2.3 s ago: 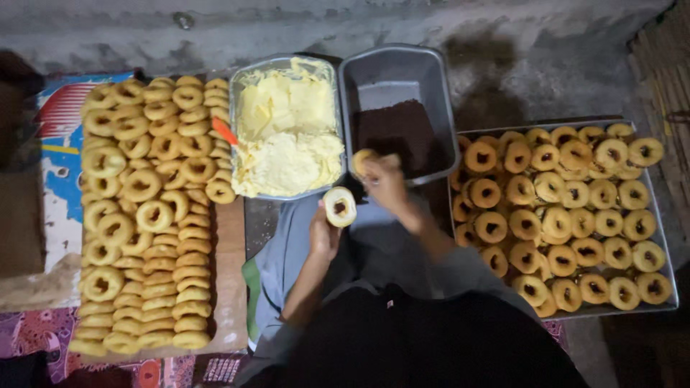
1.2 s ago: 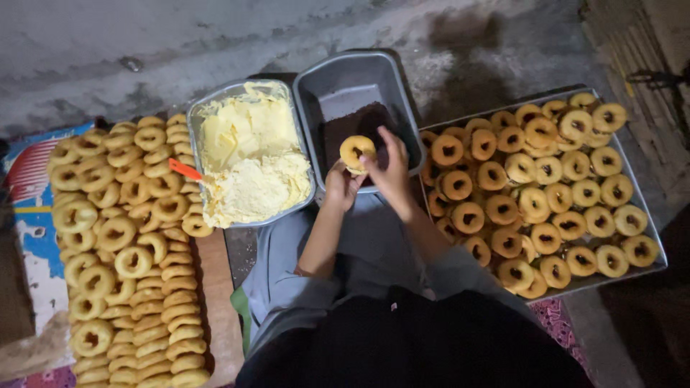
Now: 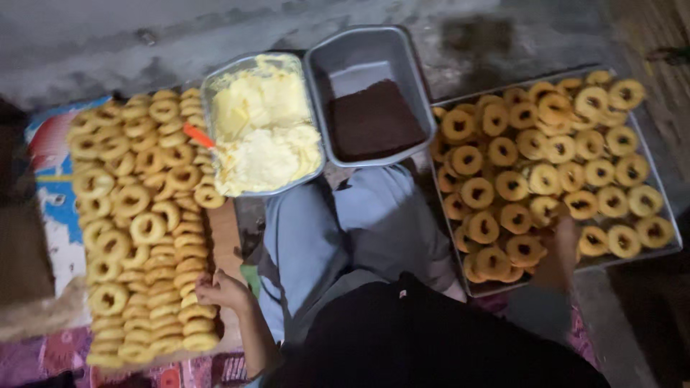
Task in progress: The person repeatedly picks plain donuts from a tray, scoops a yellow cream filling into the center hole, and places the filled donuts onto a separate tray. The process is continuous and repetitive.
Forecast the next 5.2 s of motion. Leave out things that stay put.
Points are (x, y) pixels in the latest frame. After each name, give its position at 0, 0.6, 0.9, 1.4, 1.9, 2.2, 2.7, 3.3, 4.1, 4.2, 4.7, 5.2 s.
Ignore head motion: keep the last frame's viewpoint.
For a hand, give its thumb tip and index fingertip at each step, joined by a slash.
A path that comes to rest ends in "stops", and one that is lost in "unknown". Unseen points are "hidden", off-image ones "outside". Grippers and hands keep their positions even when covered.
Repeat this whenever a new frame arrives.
golden ring donut: (201, 342) (195, 338) (219, 314) (276, 235) (255, 218) (258, 213) (267, 206) (284, 203) (357, 132) (355, 125) (374, 121) (583, 227)
golden ring donut: (198, 327) (193, 317) (220, 305) (282, 225) (255, 185) (265, 164) (270, 162) (282, 172) (395, 128) (392, 130) (372, 142) (575, 239)
left hand: (217, 269)/(203, 273) (194, 314)/(173, 337) (213, 313)/(213, 312) (266, 229)/(269, 226) (240, 222)/(255, 207) (245, 216)/(257, 203) (257, 214)/(269, 201) (277, 207)/(285, 196) (361, 138)/(358, 132) (356, 136)/(356, 132) (362, 140)/(371, 134) (284, 197)/(277, 193)
right hand: (541, 209)/(549, 210) (411, 164)/(415, 150) (324, 220)/(322, 208) (296, 234)/(291, 212) (265, 196)/(253, 187) (274, 180)/(262, 173) (274, 176)/(266, 172) (293, 195)/(282, 186) (407, 125)/(402, 120) (405, 127)/(399, 119) (386, 132)/(395, 116) (578, 235)/(583, 223)

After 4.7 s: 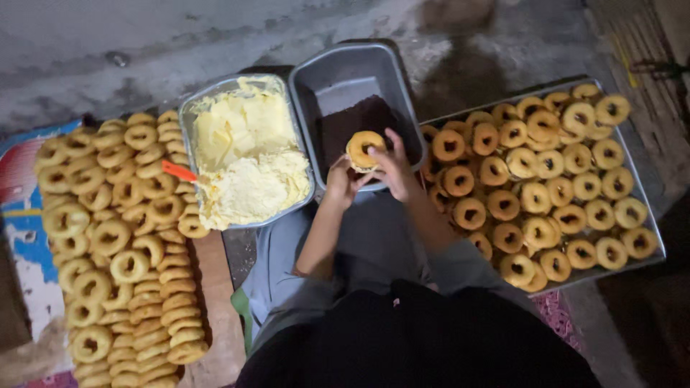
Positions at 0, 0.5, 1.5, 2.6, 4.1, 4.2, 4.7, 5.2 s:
orange-handled spatula: (184, 174) (184, 174) (184, 174) (184, 174) (268, 85) (260, 89) (262, 129) (297, 161)
golden ring donut: (365, 148) (573, 246) (546, 255) (529, 255) stops
golden ring donut: (363, 163) (567, 254) hidden hidden hidden hidden hidden hidden
golden ring donut: hidden hidden (182, 333) (266, 259) (302, 230) (300, 229) (294, 231) (292, 232)
left hand: (352, 159)/(361, 152) (273, 220)/(266, 216) (185, 316)/(149, 346) (248, 263)/(256, 250) (278, 231)/(291, 216) (275, 234)/(284, 214) (270, 234)/(275, 209) (267, 235)/(286, 215)
right hand: (378, 153)/(385, 136) (570, 251)/(574, 237) (571, 229)/(597, 254) (285, 255)/(283, 232) (280, 90)/(276, 87) (282, 100)/(279, 97) (263, 130)/(261, 124) (310, 173)/(297, 166)

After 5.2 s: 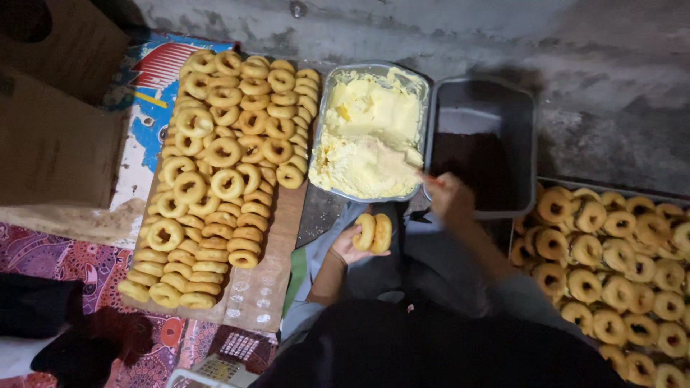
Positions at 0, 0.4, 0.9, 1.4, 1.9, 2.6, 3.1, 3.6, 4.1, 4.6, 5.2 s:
orange-handled spatula: (416, 172) (415, 180) (356, 182) (324, 144) stops
golden ring donut: (381, 233) (391, 261) (374, 285) (383, 273) (328, 228) (358, 233) (328, 226) (330, 215) (337, 215) (343, 211) (378, 225)
golden ring donut: (363, 232) (372, 257) (355, 281) (364, 271) (338, 229) (363, 227) (390, 221) (338, 198) (344, 198) (376, 199) (404, 208)
left hand: (359, 225)/(379, 215) (372, 255)/(395, 231) (354, 279)/(370, 266) (363, 268)/(376, 255) (318, 229)/(327, 222) (340, 223)/(353, 214) (302, 222)/(322, 212) (316, 210)/(334, 201) (324, 211)/(337, 199) (335, 224)/(339, 207) (364, 234)/(371, 221)
right hand: (429, 188)/(420, 177) (425, 196)/(421, 188) (369, 203)/(362, 188) (327, 133)/(313, 107) (343, 242)/(336, 199) (394, 267)/(377, 231) (385, 228)/(388, 214) (348, 208)/(340, 197) (351, 207)/(349, 198) (366, 222)/(363, 213) (403, 228)/(406, 219)

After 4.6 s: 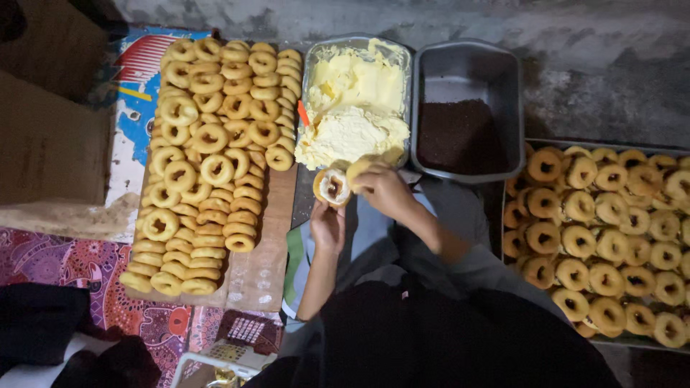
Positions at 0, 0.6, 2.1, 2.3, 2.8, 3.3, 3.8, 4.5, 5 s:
golden ring donut: (332, 186) (361, 197) (494, 155) (615, 195) (653, 226) (635, 222) stops
golden ring donut: (363, 171) (391, 177) (496, 155) (623, 195) hidden hidden hidden hidden hidden
golden ring donut: (239, 242) (239, 242) (239, 242) (239, 242) (239, 242) (239, 242) (241, 242) (341, 216) (327, 205)
golden ring donut: hidden hidden hidden hidden hidden (239, 232) (242, 234) (361, 189) (351, 135)
left hand: (326, 199)/(328, 183) (354, 207)/(362, 194) (474, 153)/(478, 151) (448, 163)/(445, 149) (317, 207)/(307, 199) (268, 227)/(252, 227) (251, 229)/(224, 242) (327, 204)/(328, 198) (308, 198)/(326, 194)
right hand: (355, 195)/(351, 186) (391, 198)/(393, 188) (534, 153)/(530, 143) (647, 210)/(637, 197) (684, 226)/(682, 219) (628, 213)/(633, 213) (394, 231)/(398, 233) (374, 193)/(372, 188) (349, 159)/(345, 142)

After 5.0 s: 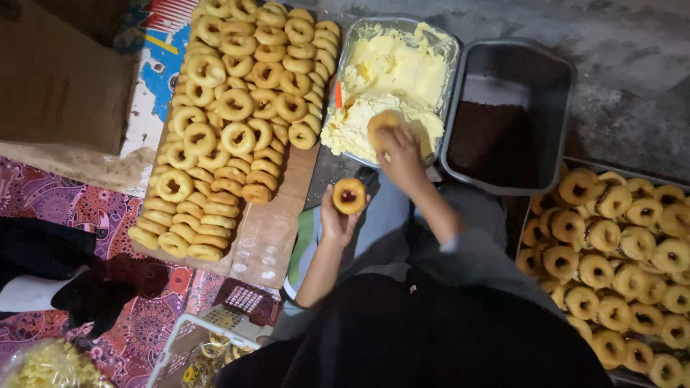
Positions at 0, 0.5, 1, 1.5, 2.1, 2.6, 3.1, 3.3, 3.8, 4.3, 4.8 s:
golden ring donut: (348, 196) (351, 173) (356, 175) (387, 185) (496, 143) (511, 148) (646, 204) outside outside outside outside
golden ring donut: (386, 128) (388, 123) (377, 141) (407, 165) (534, 165) (515, 161) (685, 247) outside hidden hidden hidden
golden ring donut: hidden hidden hidden hidden (271, 200) (271, 200) (271, 200) (271, 200) (271, 200) (257, 197) (265, 203)
golden ring donut: hidden hidden hidden hidden (264, 186) (264, 186) (264, 186) (264, 186) (264, 186) (264, 186) (273, 197)
left hand: (328, 185)/(347, 184) (333, 173)/(348, 165) (341, 179)/(352, 168) (374, 182)/(388, 174) (493, 142)/(492, 136) (476, 155)/(488, 154) (501, 170)/(501, 147) (438, 175)/(439, 160) (319, 210)/(314, 202) (284, 183)/(250, 184) (268, 187)/(249, 200)
right hand: (378, 153)/(377, 135) (374, 150)/(372, 134) (371, 162)/(368, 148) (411, 181)/(414, 168) (548, 174)/(540, 164) (525, 169)/(544, 151) (669, 226)/(653, 226) outside outside (615, 245)/(608, 238) (456, 210)/(456, 205)

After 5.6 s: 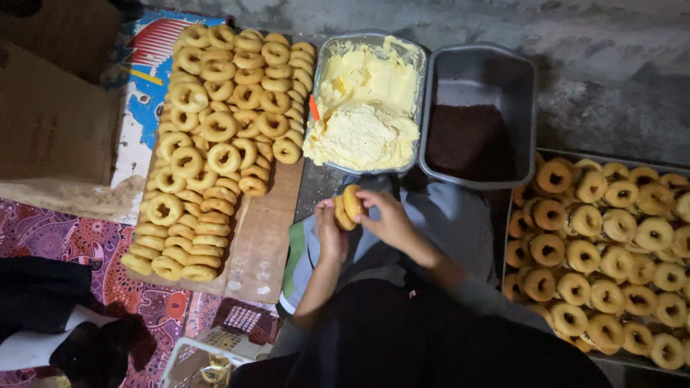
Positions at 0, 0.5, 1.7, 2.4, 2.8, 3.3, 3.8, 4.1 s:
golden ring donut: (343, 212) (330, 193) (369, 190) (473, 162) (488, 150) (689, 221) outside outside
golden ring donut: (354, 203) (335, 178) (380, 179) (506, 166) (478, 165) (665, 230) outside hidden
left hand: (328, 204)/(332, 201) (315, 186)/(334, 179) (358, 189)/(371, 180) (471, 162)/(470, 152) (461, 160)/(473, 157) (462, 162)/(469, 157) (295, 223)/(300, 223) (274, 247)/(275, 244)
right hand: (357, 218)/(358, 193) (346, 186)/(341, 174) (392, 193)/(389, 180) (530, 165)/(521, 156) (499, 167)/(510, 148) (686, 239)/(680, 232) outside outside

